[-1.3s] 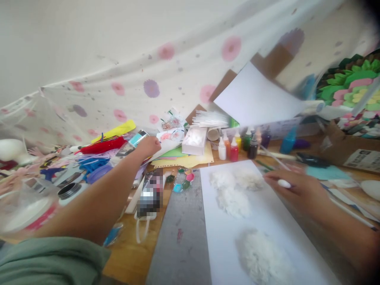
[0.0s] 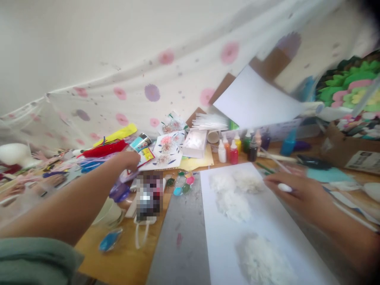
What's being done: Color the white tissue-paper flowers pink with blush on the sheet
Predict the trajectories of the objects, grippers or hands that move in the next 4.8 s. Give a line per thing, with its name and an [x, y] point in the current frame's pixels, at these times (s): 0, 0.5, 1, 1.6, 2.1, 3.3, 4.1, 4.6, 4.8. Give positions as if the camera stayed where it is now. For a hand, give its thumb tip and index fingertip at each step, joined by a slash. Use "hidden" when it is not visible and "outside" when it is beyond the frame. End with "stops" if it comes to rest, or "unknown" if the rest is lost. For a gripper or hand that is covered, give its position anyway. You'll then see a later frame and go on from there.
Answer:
white-handled makeup brush: [279, 186] [281, 185] [277, 186] [276, 184] [270, 185] hidden [304, 160] [330, 150] [304, 167]
small blush palette with clear lid: hidden hidden hidden hidden hidden hidden hidden [302, 149] [263, 158]
small white box of tissue pieces: [195, 143] [195, 143] [181, 132] [185, 142] [197, 142] stops
left hand: [144, 162]/[142, 158] [187, 151]/[185, 147] [173, 137]/[168, 140] [177, 147]/[171, 152] [190, 150]/[187, 151] [222, 189]/[221, 193] [196, 141]/[194, 145] [193, 144]/[191, 138] [210, 150]/[211, 145]
right hand: [270, 184]/[266, 185] [271, 182]/[266, 185] [272, 183]/[265, 187] [271, 183]/[266, 186] [268, 185]/[262, 187] [304, 169]/[305, 170] [297, 170]/[301, 165] [302, 157]/[306, 149] [272, 173]/[270, 158]

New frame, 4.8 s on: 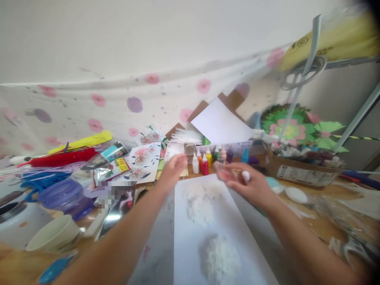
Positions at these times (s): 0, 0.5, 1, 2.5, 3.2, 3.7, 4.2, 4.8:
white-handled makeup brush: [245, 176] [216, 206] [234, 184] [216, 193] [209, 198] [208, 196] [208, 197] [212, 194]
small blush palette with clear lid: [222, 169] [201, 203] [208, 211] [192, 201] stops
left hand: [184, 162]/[186, 157] [190, 187]/[201, 182] [198, 195]/[214, 195] [189, 198]/[194, 187] [192, 201]/[196, 188] [192, 200]/[196, 188] [192, 199]/[196, 188] [191, 197]/[193, 186]
right hand: [226, 180]/[227, 170] [202, 208]/[198, 191] [220, 178]/[216, 187] [201, 198]/[199, 196] [202, 201]/[199, 202] [201, 199]/[198, 199] [201, 199]/[197, 201] [207, 198]/[202, 200]

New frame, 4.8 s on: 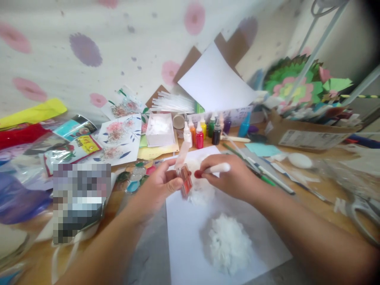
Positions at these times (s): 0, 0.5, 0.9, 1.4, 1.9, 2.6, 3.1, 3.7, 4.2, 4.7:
small blush palette with clear lid: [185, 179] [188, 181] [188, 187] [190, 185] stops
left hand: [184, 176]/[186, 161] [185, 177]/[188, 163] [188, 182]/[190, 168] [187, 176]/[189, 176] [189, 179]/[189, 175] [188, 176]/[190, 173] stops

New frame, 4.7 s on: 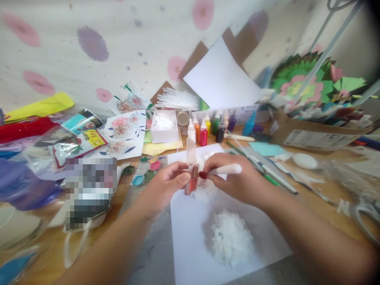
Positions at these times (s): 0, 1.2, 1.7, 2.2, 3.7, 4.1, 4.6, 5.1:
white-handled makeup brush: [221, 170] [225, 168] [219, 169] [211, 177] [228, 161] [221, 155] [214, 164] [210, 171]
small blush palette with clear lid: [192, 179] [194, 179] [194, 180] [192, 177] [187, 171] [178, 167] stops
left hand: [191, 172]/[196, 169] [193, 171]/[197, 171] [194, 171]/[198, 171] [192, 170]/[196, 172] [185, 163]/[189, 162] [175, 158]/[182, 159] stops
right hand: [212, 176]/[204, 177] [206, 176]/[203, 177] [206, 175]/[203, 178] [206, 180]/[201, 184] [209, 171]/[209, 172] [205, 169]/[209, 175] [202, 171]/[205, 178] [202, 175]/[203, 180]

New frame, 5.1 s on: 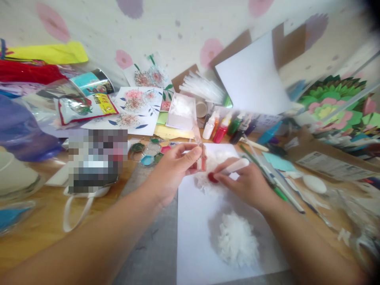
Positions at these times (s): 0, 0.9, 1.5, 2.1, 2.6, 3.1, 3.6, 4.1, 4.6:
white-handled makeup brush: [229, 169] [228, 168] [233, 161] [229, 161] [255, 152] [229, 134] [230, 141] [222, 146] [219, 147]
small blush palette with clear lid: [201, 158] [200, 157] [201, 158] [202, 159] [198, 152] [205, 144] stops
left hand: [203, 146]/[202, 149] [203, 146]/[201, 149] [204, 147]/[201, 149] [205, 148]/[202, 150] [198, 141]/[197, 142] [208, 133]/[207, 137] [212, 138]/[204, 138] [210, 137]/[204, 137] [209, 136]/[203, 137]
right hand: [219, 171]/[218, 177] [218, 173]/[217, 177] [217, 168]/[215, 175] [219, 164]/[220, 173] [238, 154]/[233, 163] [218, 138]/[215, 141] [215, 147]/[214, 146] [215, 152]/[212, 149] [213, 153]/[211, 151]

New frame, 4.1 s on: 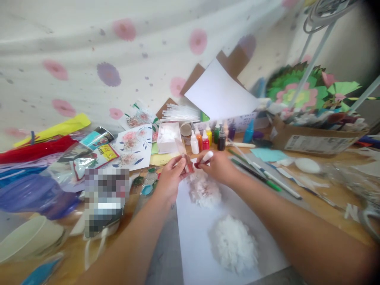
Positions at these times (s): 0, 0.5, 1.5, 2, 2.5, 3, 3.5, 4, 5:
white-handled makeup brush: [204, 159] [202, 161] [204, 159] [203, 159] [202, 161] [202, 160] [203, 160] [206, 156] [209, 151]

